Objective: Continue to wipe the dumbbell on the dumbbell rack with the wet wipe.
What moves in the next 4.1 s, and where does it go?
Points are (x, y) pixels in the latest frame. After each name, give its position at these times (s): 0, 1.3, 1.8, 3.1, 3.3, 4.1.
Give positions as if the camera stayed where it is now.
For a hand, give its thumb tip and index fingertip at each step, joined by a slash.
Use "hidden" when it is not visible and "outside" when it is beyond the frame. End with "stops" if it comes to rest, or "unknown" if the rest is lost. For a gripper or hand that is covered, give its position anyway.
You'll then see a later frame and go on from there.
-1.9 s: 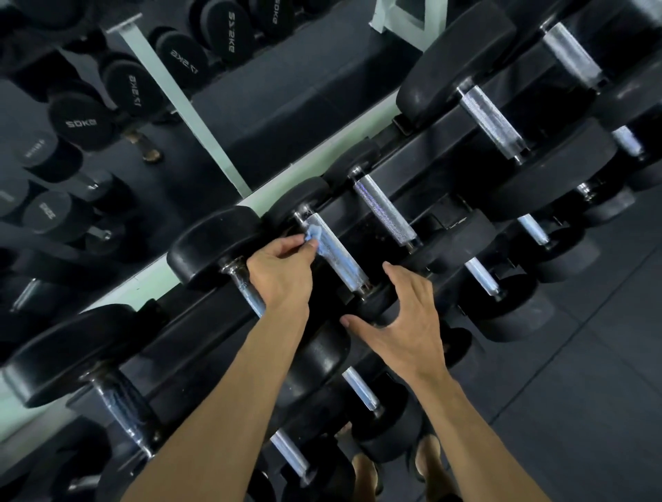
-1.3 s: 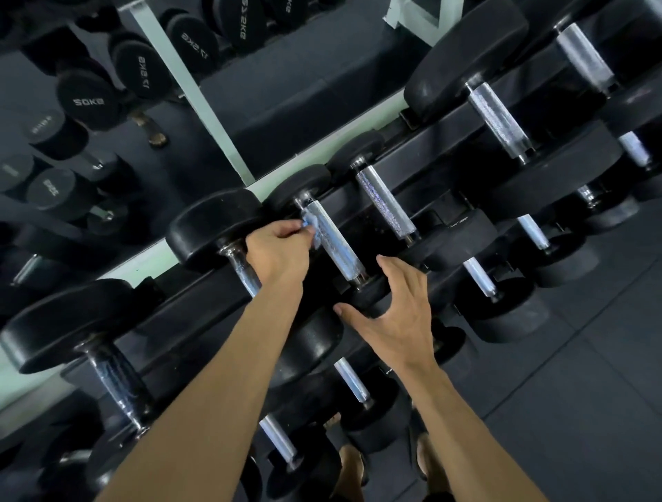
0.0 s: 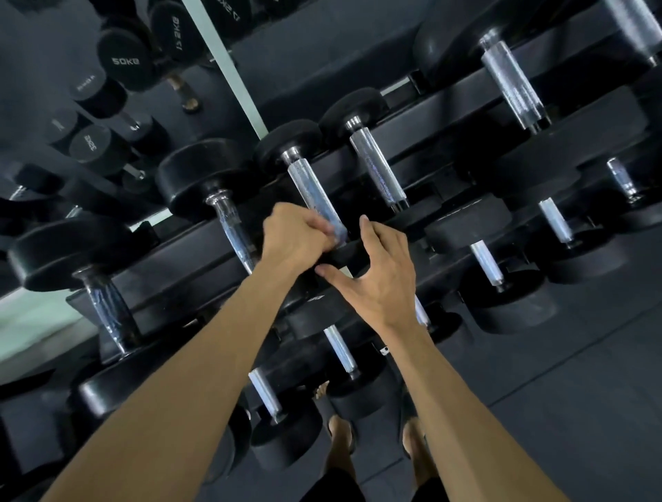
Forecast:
small blue wet wipe: (338, 235) (319, 208) (318, 203) (336, 200) (331, 190) (320, 187)
left hand: (334, 231)/(331, 227) (320, 209)/(315, 205) (317, 202)/(316, 196) (323, 190)/(335, 192) (321, 187)/(329, 186) (310, 178)/(316, 179)

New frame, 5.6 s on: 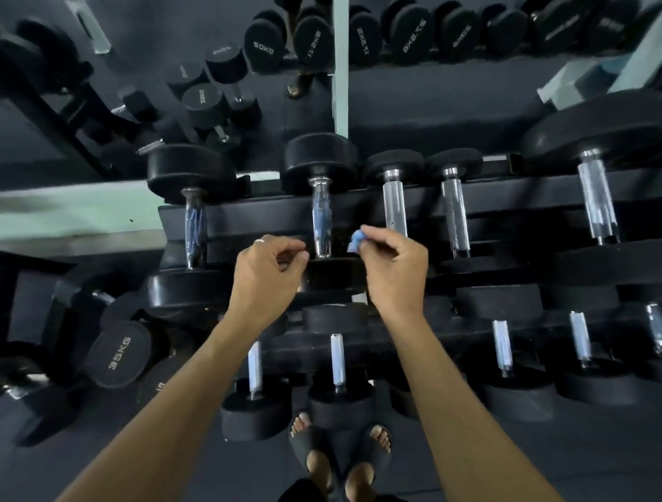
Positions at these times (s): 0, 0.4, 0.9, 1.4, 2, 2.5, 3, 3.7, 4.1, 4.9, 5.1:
small blue wet wipe: (356, 241) (354, 206) (329, 190) (325, 205) (325, 232) (325, 208) (327, 205) (329, 232) (330, 240) (319, 198) (314, 215)
left hand: (304, 251)/(307, 245) (336, 261)/(310, 252) (354, 259)/(283, 241) (351, 258)/(286, 243) (340, 261)/(281, 243) stops
right hand: (362, 243)/(358, 228) (356, 210)/(357, 198) (328, 195)/(326, 187) (330, 204)/(323, 203) (329, 229)/(323, 227) (329, 206)/(322, 201) (323, 213)/(318, 203) (333, 241)/(324, 232) (337, 249)/(327, 241) (335, 198)/(317, 196) (347, 195)/(320, 206)

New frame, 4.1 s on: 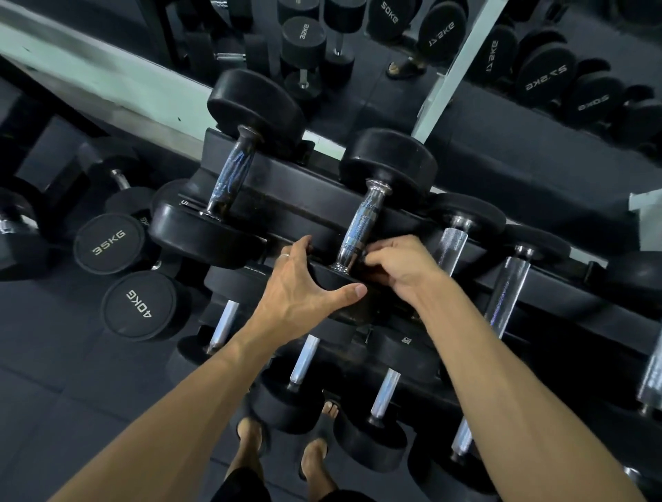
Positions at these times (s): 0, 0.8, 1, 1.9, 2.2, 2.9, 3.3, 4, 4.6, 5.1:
small blue wet wipe: (363, 255) (374, 206) (360, 221) (344, 243) (340, 239) (364, 255) (388, 248) (367, 193) (361, 205) (368, 194)
left hand: (364, 289)/(310, 231) (368, 290)/(311, 232) (367, 290)/(312, 230) (366, 288)/(311, 231) (365, 289)/(310, 232) (368, 290)/(313, 234) (364, 275)/(321, 227) (366, 196)/(362, 195) (356, 216)/(364, 208) (364, 199)/(368, 190)
right hand: (365, 267)/(359, 256) (391, 215)/(373, 203) (406, 218)/(371, 214) (390, 218)/(355, 231) (380, 223)/(345, 236) (358, 264)/(356, 256) (395, 253)/(396, 239) (361, 276)/(359, 265) (326, 274)/(380, 262) (328, 273)/(380, 262)

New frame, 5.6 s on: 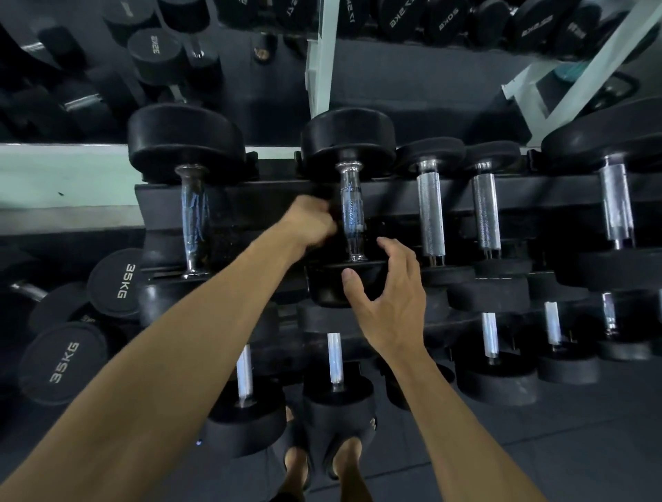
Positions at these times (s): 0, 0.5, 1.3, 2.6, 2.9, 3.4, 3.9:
small blue wet wipe: (337, 210) (339, 243) (338, 220) (340, 196) (346, 179) (353, 197) (357, 233)
left hand: (330, 231)/(341, 227) (338, 244)/(338, 234) (341, 226)/(333, 219) (345, 205)/(341, 195) (350, 176)/(348, 165) (351, 200)/(356, 188) (356, 230)/(356, 224)

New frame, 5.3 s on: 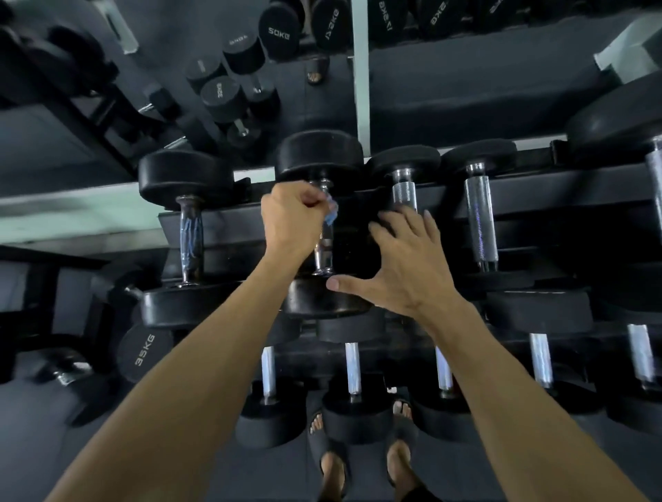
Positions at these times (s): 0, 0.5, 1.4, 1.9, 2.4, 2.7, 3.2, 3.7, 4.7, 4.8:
small blue wet wipe: (331, 212) (330, 208) (338, 251) (267, 264) (204, 260) (216, 249) (189, 208) (185, 216) (186, 267) (188, 249)
left hand: (333, 202)/(330, 199) (327, 202)/(332, 200) (328, 251)/(342, 250) (267, 261)/(265, 259) (152, 268)/(155, 264) (205, 298)/(171, 266) (167, 302)/(161, 265) stops
right hand: (328, 280)/(371, 231) (330, 275)/(370, 222) (330, 276)/(366, 225) (267, 282)/(277, 226) (204, 268)/(202, 246) (218, 253)/(217, 240) (192, 212)/(192, 203) (186, 218)/(184, 211) (191, 274)/(186, 269) (190, 254)/(185, 249)

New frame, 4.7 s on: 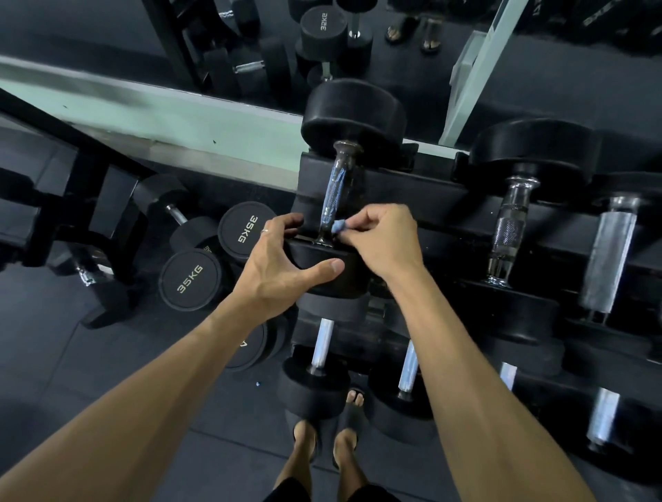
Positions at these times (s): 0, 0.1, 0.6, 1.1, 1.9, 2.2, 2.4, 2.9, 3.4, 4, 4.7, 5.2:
small blue wet wipe: (338, 227) (345, 207) (345, 224) (352, 188) (336, 173) (343, 209) (344, 224) (334, 215) (337, 168) (337, 224) (350, 233) (360, 239)
left hand: (340, 265)/(306, 214) (339, 266)/(306, 215) (340, 264)/(304, 214) (341, 263)/(303, 212) (342, 263)/(301, 212) (344, 262)/(302, 212) (344, 261)/(302, 212) (342, 262)/(300, 211) (345, 263)/(301, 210) (348, 263)/(301, 211) (354, 264)/(304, 210) (358, 266)/(306, 211)
right hand: (335, 236)/(343, 231) (340, 212)/(348, 207) (340, 231)/(341, 217) (348, 189)/(347, 175) (387, 153)/(340, 168) (387, 154)/(332, 205) (390, 162)/(331, 218) (395, 156)/(330, 200) (422, 139)/(335, 162) (379, 158)/(329, 219) (350, 240)/(333, 235) (371, 248)/(353, 237)

